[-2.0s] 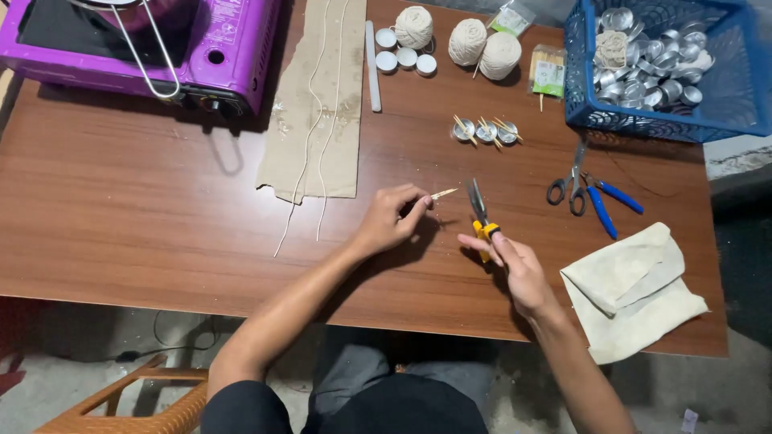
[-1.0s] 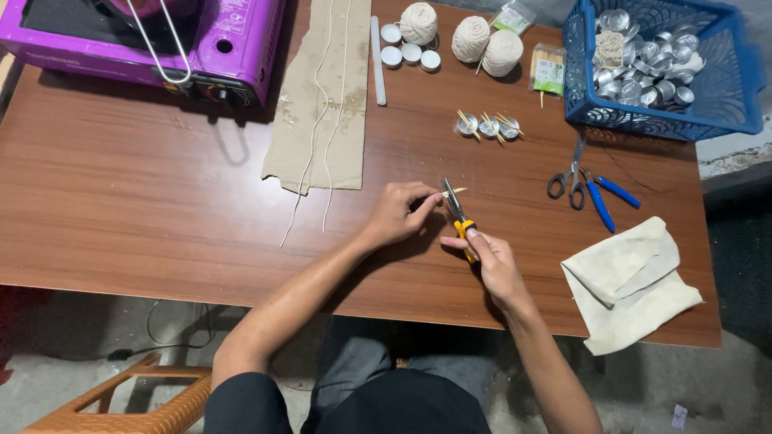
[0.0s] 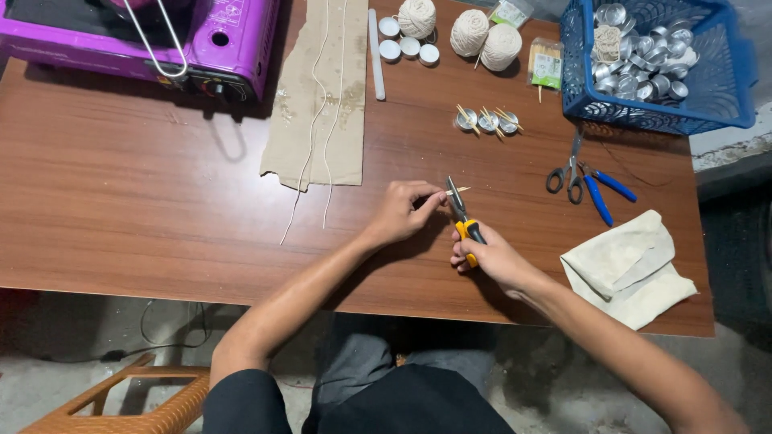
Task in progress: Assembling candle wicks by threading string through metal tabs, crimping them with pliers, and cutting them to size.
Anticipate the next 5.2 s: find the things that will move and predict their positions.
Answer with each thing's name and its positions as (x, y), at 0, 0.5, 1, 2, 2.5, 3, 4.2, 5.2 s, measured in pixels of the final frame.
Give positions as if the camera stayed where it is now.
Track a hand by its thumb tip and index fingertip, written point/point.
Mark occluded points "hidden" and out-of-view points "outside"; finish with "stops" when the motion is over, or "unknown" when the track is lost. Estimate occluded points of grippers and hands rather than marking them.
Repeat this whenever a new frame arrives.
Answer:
yellow and black needle-nose pliers: (466, 224) (463, 225) (465, 218) (459, 219) (523, 192) (509, 196) (517, 191) (517, 191)
left hand: (445, 195)/(451, 201) (444, 198)/(450, 204) (439, 193)/(445, 202) (440, 193)/(446, 199) (435, 188)/(441, 191) (438, 198)/(441, 195) (432, 206)/(435, 206) (437, 199)/(435, 195)
right hand: (458, 251)/(452, 239) (459, 255)/(452, 245) (470, 251)/(450, 234) (467, 250)/(448, 234) (515, 204)/(521, 179) (503, 208)/(507, 181) (453, 199)/(450, 194) (453, 197)/(448, 194)

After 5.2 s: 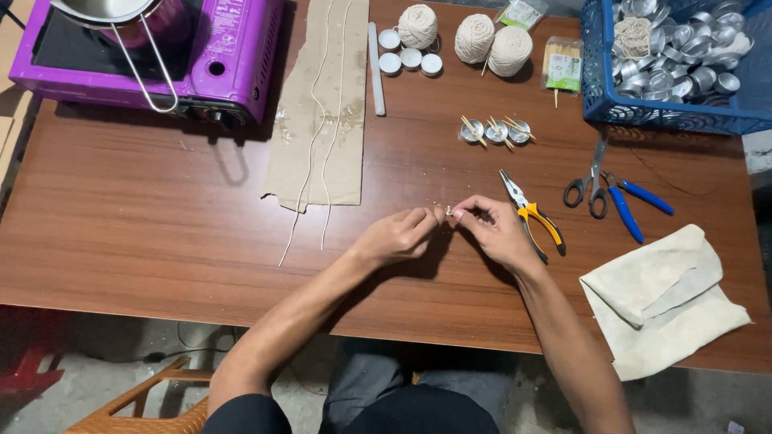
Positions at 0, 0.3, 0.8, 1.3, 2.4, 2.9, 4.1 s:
left hand: (436, 221)/(435, 216) (438, 218)/(437, 216) (439, 220)/(441, 214) (433, 216)/(439, 211) (444, 211)/(452, 212) stops

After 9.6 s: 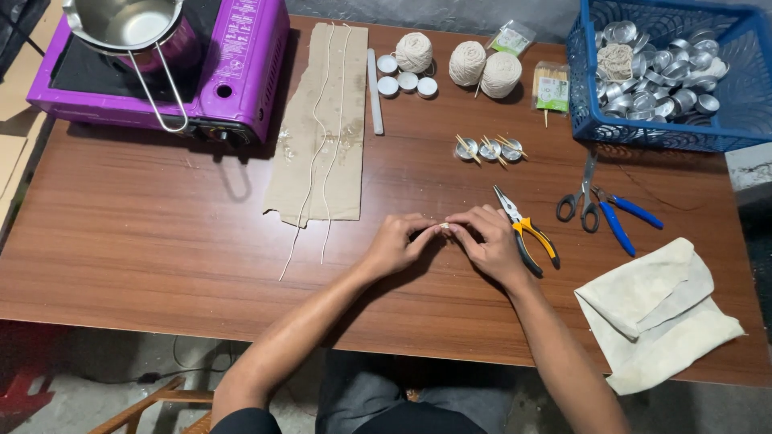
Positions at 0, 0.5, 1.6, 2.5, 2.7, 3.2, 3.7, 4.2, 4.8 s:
yellow and black needle-nose pliers: (521, 223) (521, 223) (521, 223) (522, 200) (509, 211) (490, 228) stops
left hand: (441, 228)/(446, 228) (435, 224)/(442, 227) (435, 222)/(442, 227) (433, 226)/(439, 228) (428, 221)/(431, 222) (427, 220)/(434, 222) (429, 228)/(436, 231) stops
right hand: (450, 225)/(447, 221) (451, 224)/(448, 221) (463, 224)/(471, 204) (524, 210)/(533, 223) (497, 227)/(512, 211) (477, 241)/(500, 229) (482, 239)/(499, 237) (484, 240)/(499, 239) (485, 239)/(503, 242)

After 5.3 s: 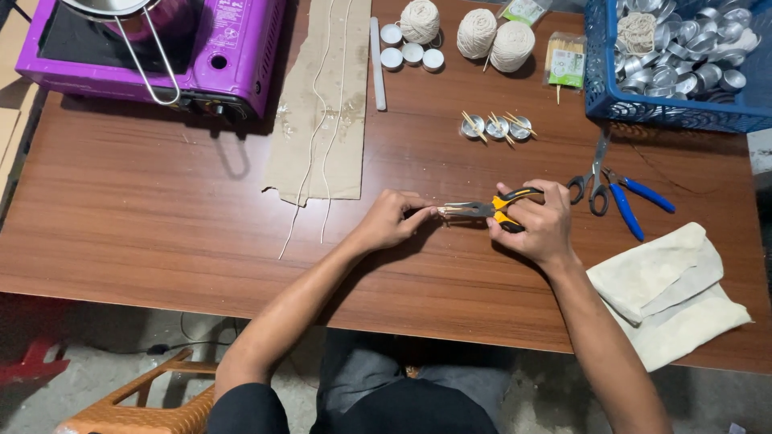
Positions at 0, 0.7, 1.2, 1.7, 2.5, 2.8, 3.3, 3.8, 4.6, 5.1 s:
yellow and black needle-nose pliers: (499, 210) (498, 212) (496, 213) (495, 215) (521, 190) (529, 182) (522, 186) stops
right hand: (489, 216)/(508, 219) (491, 217)/(510, 221) (488, 220)/(508, 222) (488, 222)/(508, 222) (510, 197)/(533, 212) (515, 190)/(541, 207) (509, 193)/(535, 200) (460, 215)/(462, 209) (464, 208)/(466, 211) (463, 213)/(459, 205)

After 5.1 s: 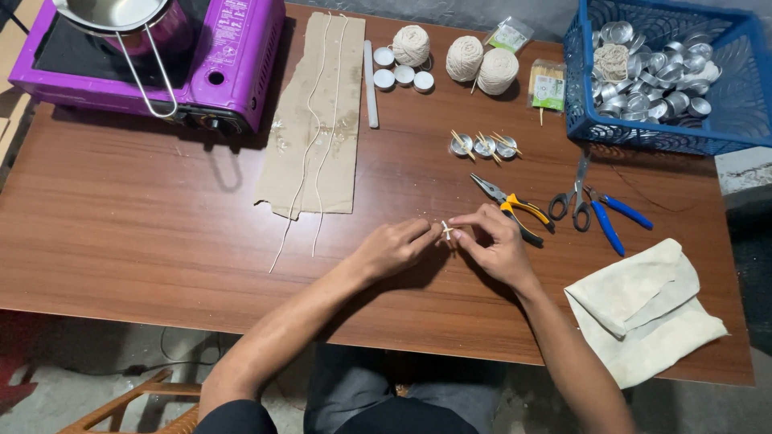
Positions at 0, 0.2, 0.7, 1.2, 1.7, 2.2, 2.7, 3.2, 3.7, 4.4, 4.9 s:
right hand: (454, 230)/(451, 221) (455, 231)/(451, 222) (452, 232)/(449, 227) (452, 234)/(452, 224) (449, 237)/(449, 228) (451, 239)/(451, 226) (455, 237)/(454, 220) (449, 245)/(447, 230) stops

